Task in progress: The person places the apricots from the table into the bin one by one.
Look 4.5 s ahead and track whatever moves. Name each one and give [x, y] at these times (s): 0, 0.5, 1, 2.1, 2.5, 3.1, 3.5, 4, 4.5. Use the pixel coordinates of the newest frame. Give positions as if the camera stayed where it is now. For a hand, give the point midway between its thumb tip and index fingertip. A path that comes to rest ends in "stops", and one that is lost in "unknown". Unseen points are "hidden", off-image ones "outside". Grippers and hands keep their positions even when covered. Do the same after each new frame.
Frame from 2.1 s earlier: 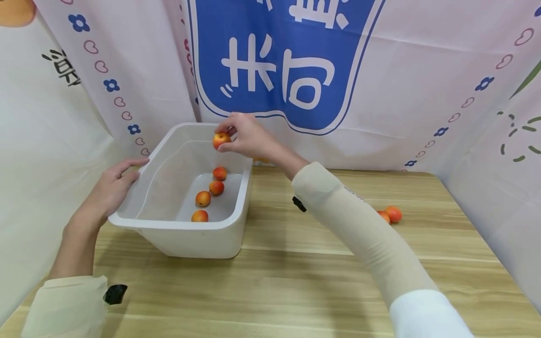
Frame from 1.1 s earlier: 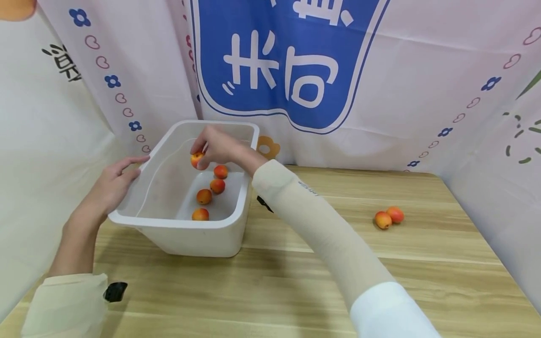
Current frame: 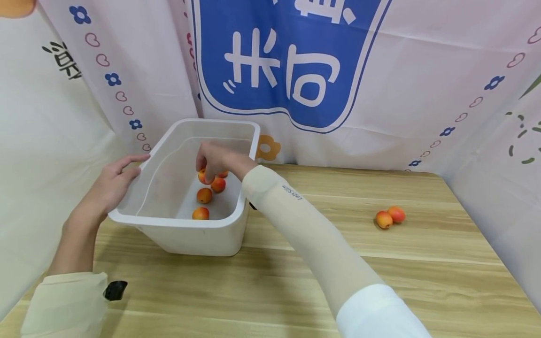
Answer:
orange-red apricot: [205, 176] [231, 210] stops
orange-red apricot: [396, 215] [396, 215] [396, 215] [396, 215] [396, 215] [396, 215] [397, 211] [390, 208] [385, 197]
right hand: [195, 176] [193, 173] [209, 168] [319, 182] [356, 190] [391, 203] [391, 208] [379, 208] [372, 197]

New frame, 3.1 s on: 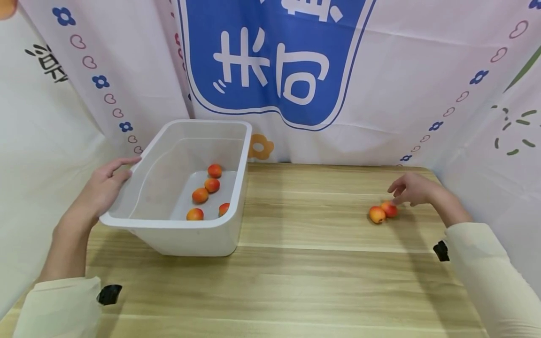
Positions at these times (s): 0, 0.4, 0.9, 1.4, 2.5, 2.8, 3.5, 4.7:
orange-red apricot: [390, 208] [388, 206] [381, 203] [376, 193] [330, 170] [315, 162] [266, 153] [215, 154]
right hand: [383, 199] [383, 204] [372, 203] [364, 194] [317, 170] [303, 162] [257, 153] [205, 154]

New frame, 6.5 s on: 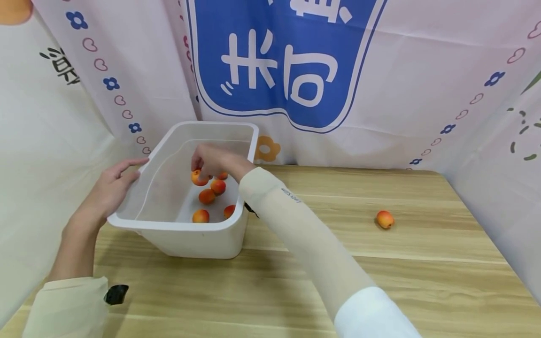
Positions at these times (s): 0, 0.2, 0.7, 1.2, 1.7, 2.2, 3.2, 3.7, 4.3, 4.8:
orange-red apricot: [200, 177] [204, 176] [208, 186] [224, 205] stops
yellow-orange apricot: [385, 220] [385, 220] [385, 220] [385, 220] [385, 220] [385, 220] [385, 220] [382, 218] [369, 210] [365, 203]
right hand: [189, 176] [193, 176] [195, 177] [199, 168] [240, 168] [294, 186] [371, 210] [372, 219] [363, 211] [356, 203]

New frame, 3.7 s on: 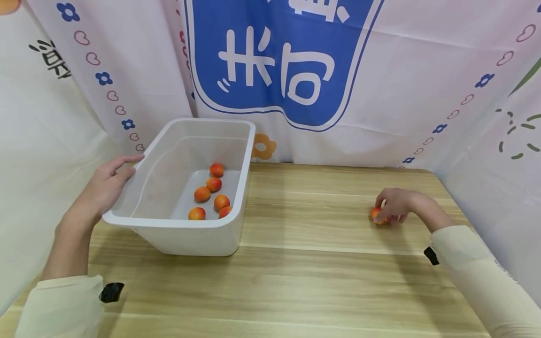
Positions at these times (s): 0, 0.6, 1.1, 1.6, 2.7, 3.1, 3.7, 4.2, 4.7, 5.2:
yellow-orange apricot: [378, 215] [365, 207] [361, 200] [359, 193] [332, 176] [318, 169] [304, 155] [289, 146] [263, 144] [228, 148]
right hand: [367, 217] [358, 209] [352, 201] [345, 193] [322, 176] [308, 168] [296, 153] [282, 144] [256, 141] [218, 145]

